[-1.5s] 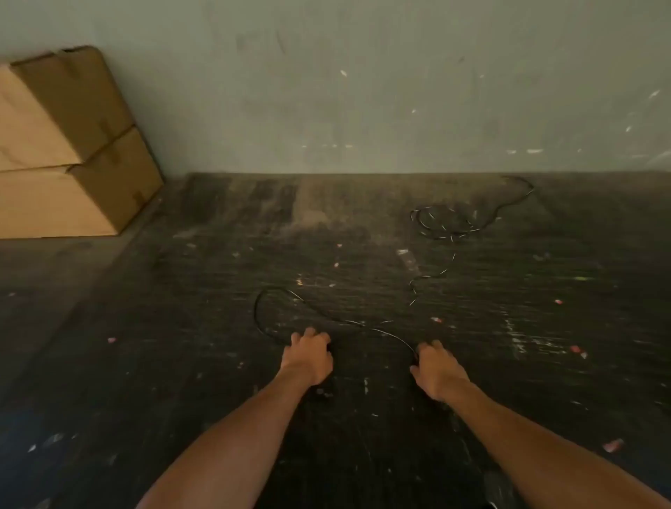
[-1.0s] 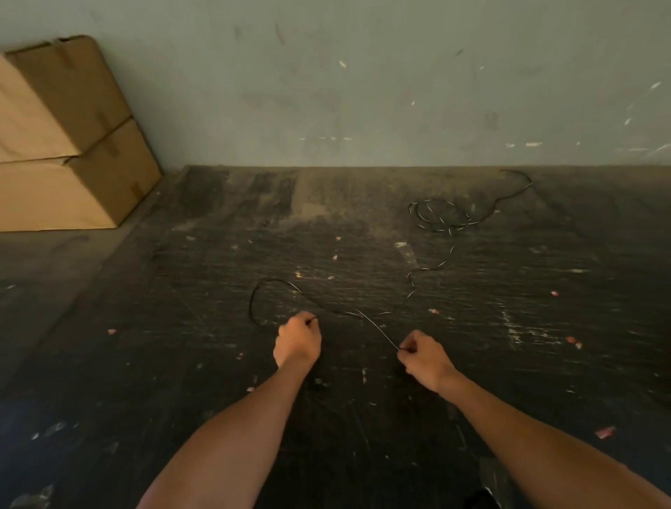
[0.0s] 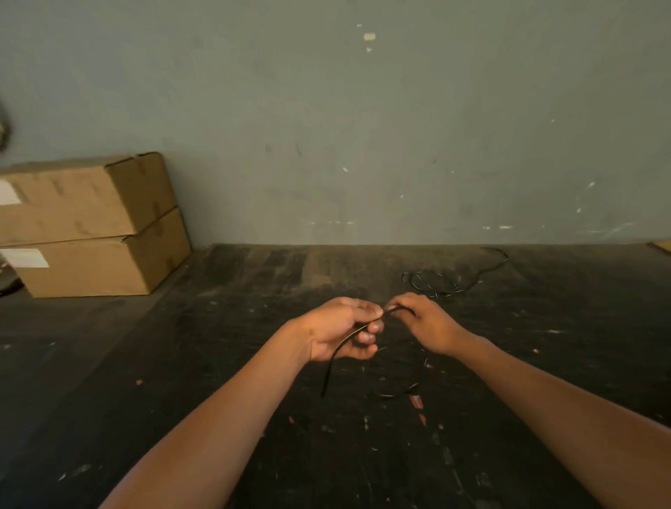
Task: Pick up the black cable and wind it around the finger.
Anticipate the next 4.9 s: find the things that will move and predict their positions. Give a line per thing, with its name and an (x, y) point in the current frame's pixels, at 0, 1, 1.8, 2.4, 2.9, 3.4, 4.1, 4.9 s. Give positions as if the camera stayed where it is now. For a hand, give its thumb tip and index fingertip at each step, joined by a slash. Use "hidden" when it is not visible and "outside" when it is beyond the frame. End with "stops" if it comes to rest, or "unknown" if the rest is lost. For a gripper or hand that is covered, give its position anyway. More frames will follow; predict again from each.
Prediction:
black cable: (390, 310) (446, 318) (432, 314) (448, 285) (381, 267) (369, 274) (390, 294) (375, 275)
left hand: (381, 314)/(385, 314) (399, 289)/(424, 299) (363, 225)/(384, 213) (387, 274)/(412, 274) (389, 233)/(424, 235) (377, 234)/(405, 226) (401, 271)/(429, 265) (381, 234)/(409, 217)
right hand: (394, 312)/(384, 315) (431, 249)/(426, 248) (364, 326)/(361, 336) (401, 222)/(402, 224) (407, 297)/(393, 299) (355, 339)/(363, 365) (405, 236)/(414, 237) (365, 343)/(370, 369)

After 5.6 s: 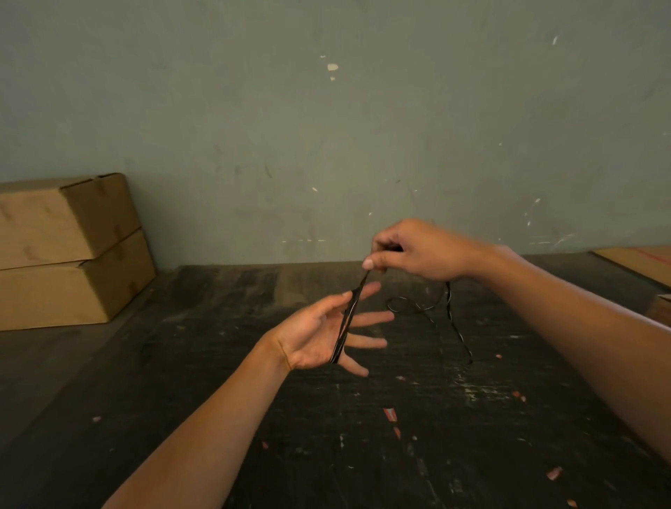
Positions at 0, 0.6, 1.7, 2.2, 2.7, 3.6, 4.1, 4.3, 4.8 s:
black cable: (346, 323) (347, 305) (338, 326) (340, 323) (342, 310) (344, 347) (346, 333) (341, 309) (336, 305)
left hand: (357, 295)/(384, 288) (362, 273)/(395, 258) (349, 295)/(374, 291) (355, 294)/(387, 280) (351, 279)/(382, 263) (358, 317)/(383, 310) (362, 305)/(391, 290) (353, 279)/(385, 263) (342, 274)/(365, 261)
right hand: (360, 264)/(377, 271) (367, 325)/(357, 329) (354, 287)/(364, 290) (371, 269)/(370, 277) (335, 386)/(331, 401) (367, 276)/(372, 271) (384, 262)/(378, 269) (374, 326)/(363, 336) (329, 374)/(330, 399)

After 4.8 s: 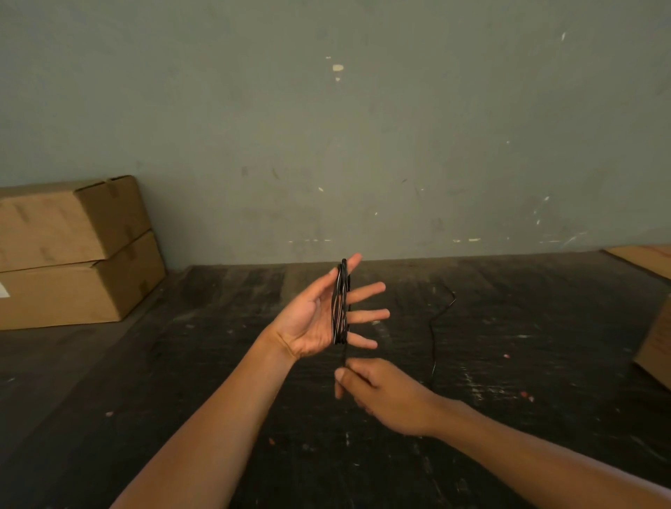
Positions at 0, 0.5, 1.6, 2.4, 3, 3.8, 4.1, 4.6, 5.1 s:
black cable: (340, 302) (353, 330) (347, 289) (349, 319) (355, 317) (345, 283) (345, 298) (350, 328) (348, 309)
left hand: (346, 272)/(369, 259) (362, 299)/(388, 300) (353, 259)/(379, 244) (353, 291)/(371, 282) (365, 288)/(390, 274) (346, 252)/(371, 236) (347, 264)/(370, 253) (358, 298)/(380, 287) (354, 281)/(389, 264)
right hand: (333, 370)/(334, 395) (359, 306)/(369, 308) (342, 358)/(333, 376) (358, 303)/(361, 318) (375, 244)/(378, 257) (333, 363)/(344, 389) (338, 343)/(352, 369) (363, 251)/(380, 269) (380, 298)/(374, 312)

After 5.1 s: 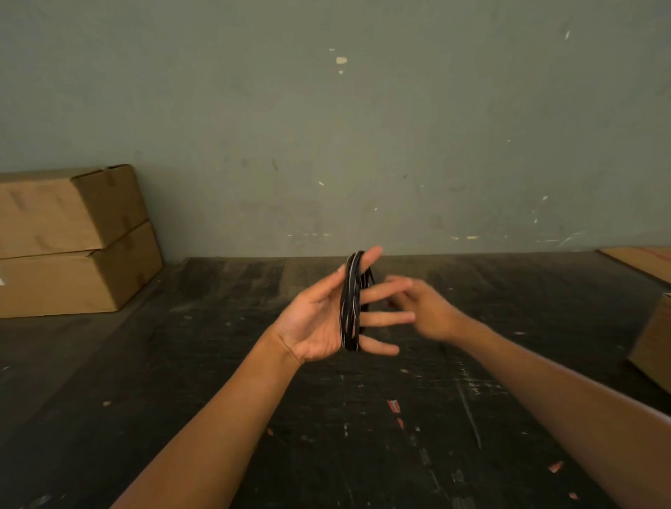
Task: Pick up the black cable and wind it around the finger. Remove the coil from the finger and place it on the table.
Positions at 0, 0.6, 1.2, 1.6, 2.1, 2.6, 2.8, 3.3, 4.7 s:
black cable: (352, 301) (344, 284) (352, 332) (352, 339) (341, 300) (337, 298) (347, 314) (391, 413) (389, 508)
black tie strap: hidden hidden hidden hidden hidden hidden hidden outside (415, 471)
left hand: (362, 272)/(395, 256) (349, 255)/(372, 240) (360, 306)/(382, 303) (368, 311)/(399, 305) (321, 264)/(347, 274) (304, 265)/(318, 288) (316, 286)/(328, 311) (376, 379)/(392, 388) (382, 462)/(384, 466)
right hand: (383, 291)/(377, 305) (334, 376)/(349, 398) (377, 297)/(381, 303) (378, 271)/(373, 276) (366, 288)/(360, 279) (371, 288)/(356, 285) (370, 307)/(364, 296) (400, 379)/(388, 373) (417, 475)/(407, 465)

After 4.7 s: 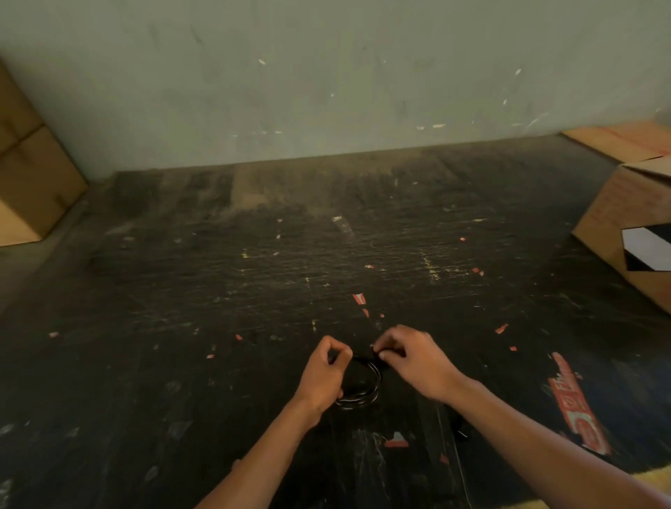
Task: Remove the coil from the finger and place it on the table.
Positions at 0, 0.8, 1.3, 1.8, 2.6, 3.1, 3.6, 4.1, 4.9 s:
black cable: (356, 383) (345, 360) (345, 330) (351, 320) (354, 339) (353, 345) (352, 337) (366, 336) (380, 327)
black tie strap: (379, 352) (340, 336) (342, 323) (345, 333) (352, 320) (359, 324) (361, 319) (385, 306) (413, 341)
left hand: (348, 348)/(351, 351) (329, 320)/(336, 332) (328, 298)/(335, 310) (324, 299)/(329, 299) (339, 316)/(353, 319) (345, 326)/(354, 328) (345, 317)/(353, 322) (364, 328)/(361, 311) (358, 319)/(374, 314)
right hand: (381, 354)/(371, 347) (346, 349)/(329, 330) (339, 326)/(340, 327) (344, 340)/(342, 342) (355, 335)/(348, 332) (366, 326)/(364, 310) (361, 329)/(355, 314) (387, 304)/(381, 303) (415, 346)/(411, 336)

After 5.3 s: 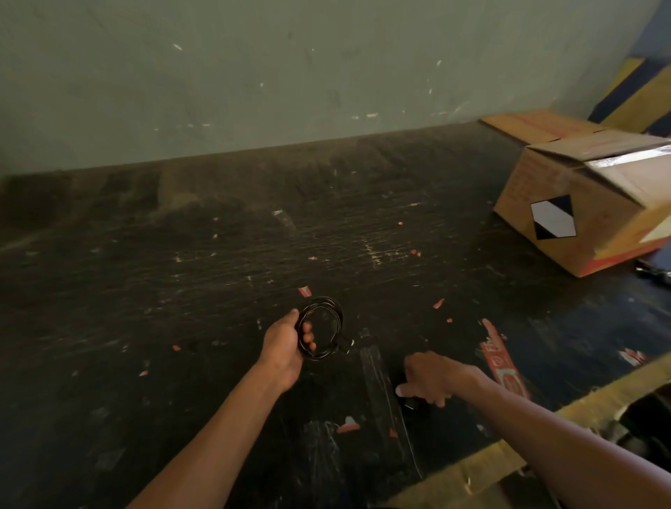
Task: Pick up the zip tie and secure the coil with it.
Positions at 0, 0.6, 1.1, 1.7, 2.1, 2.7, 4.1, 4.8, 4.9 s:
black cable: (320, 327) (323, 352) (330, 350) (327, 339) (303, 314) (305, 312) (290, 319) (292, 319) (300, 321)
black tie strap: (345, 343) (342, 378) (357, 369) hidden hidden (326, 327) (316, 329) hidden hidden
black tie strap: (410, 397) (363, 356) (323, 341) (314, 331) (294, 328) (299, 337) (309, 343) (301, 334) (297, 338)
left hand: (298, 312)/(314, 313) (316, 335)/(324, 336) (321, 330)/(337, 330) (315, 326)/(331, 323) (291, 315)/(301, 306) (292, 312)/(301, 302) (262, 306)/(267, 300) (270, 303)/(274, 300) (278, 305)/(282, 301)
right hand: (399, 389)/(411, 383) (358, 364)/(355, 354) (329, 336)/(325, 330) (335, 328)/(326, 329) (316, 322)/(307, 324) (311, 343)/(305, 345) (330, 349)/(323, 337) (327, 347)/(311, 337) (326, 348)/(309, 336)

